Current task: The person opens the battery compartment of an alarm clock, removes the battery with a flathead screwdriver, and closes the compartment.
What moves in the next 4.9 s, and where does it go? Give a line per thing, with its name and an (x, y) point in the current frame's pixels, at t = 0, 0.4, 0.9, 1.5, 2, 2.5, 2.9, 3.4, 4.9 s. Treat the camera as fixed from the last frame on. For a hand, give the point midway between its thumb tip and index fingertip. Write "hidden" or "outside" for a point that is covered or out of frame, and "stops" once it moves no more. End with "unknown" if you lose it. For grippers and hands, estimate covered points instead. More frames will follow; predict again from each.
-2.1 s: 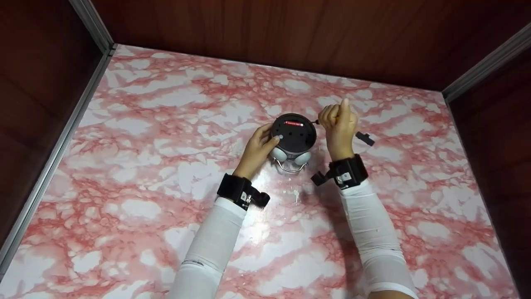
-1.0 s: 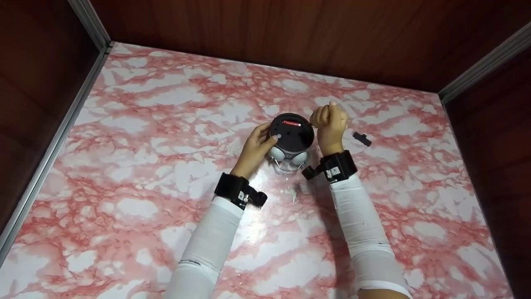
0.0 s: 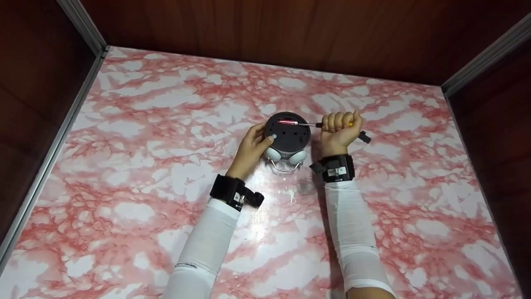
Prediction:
yellow-handled screwdriver: (329, 125) (328, 124) (324, 122) (329, 122) (340, 121) (357, 121) (365, 116) hidden (355, 112)
right hand: (355, 117) (355, 118) (352, 115) (357, 116) (368, 115) (382, 111) (368, 109) (364, 110) (344, 112)

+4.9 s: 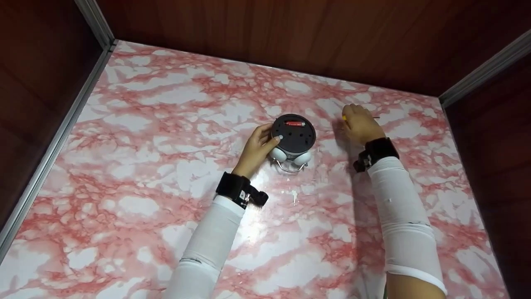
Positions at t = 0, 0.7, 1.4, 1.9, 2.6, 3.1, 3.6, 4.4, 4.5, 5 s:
yellow-handled screwdriver: (358, 117) (355, 123) (354, 125) stops
right hand: (347, 117) (344, 123) (342, 124) (342, 124) (342, 124) (339, 123) (323, 120) (307, 137) stops

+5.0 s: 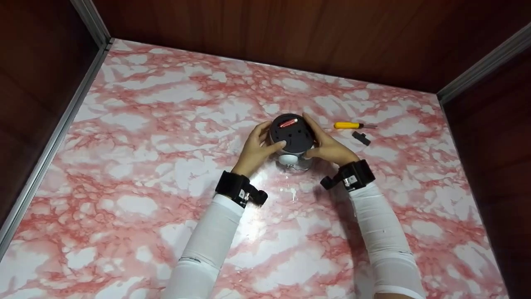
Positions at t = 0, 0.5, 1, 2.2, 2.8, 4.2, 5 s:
right hand: (307, 133) (307, 135) (310, 136) (311, 126) (289, 125) stops

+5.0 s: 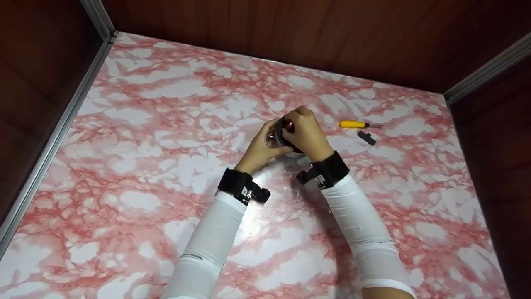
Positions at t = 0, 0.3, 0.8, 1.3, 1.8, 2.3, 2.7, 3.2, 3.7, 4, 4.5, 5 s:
red battery: (290, 125) (288, 127) (290, 127) (292, 126) (293, 124) (300, 121) (319, 114) (337, 110) (346, 105) (348, 103) (349, 107) (345, 111)
right hand: (290, 123) (289, 125) (292, 123) (292, 123) (293, 122) (303, 119) (320, 113) (338, 108) (347, 103) (348, 101) (349, 105) (344, 109)

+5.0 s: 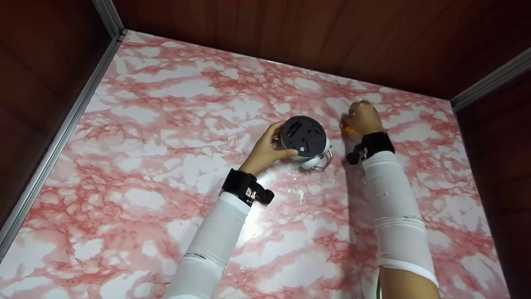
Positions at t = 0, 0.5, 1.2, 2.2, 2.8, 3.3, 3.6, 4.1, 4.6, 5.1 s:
right hand: (350, 113) (345, 119) (344, 122) (351, 111) (350, 113) (350, 113) (347, 111) (334, 127) (328, 141) (324, 150)

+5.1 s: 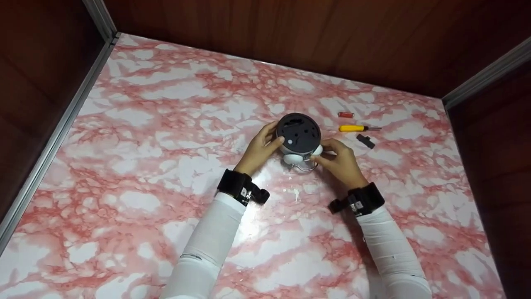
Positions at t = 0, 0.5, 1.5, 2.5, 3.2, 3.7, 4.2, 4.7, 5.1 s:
black battery cover: (366, 141) (366, 141) (366, 141) (365, 140) (362, 139) (361, 140) (357, 141) (349, 137) (344, 132)
right hand: (318, 149) (310, 161) (344, 147) (365, 136) (365, 136) (363, 137) (364, 135) (354, 130) (348, 127)

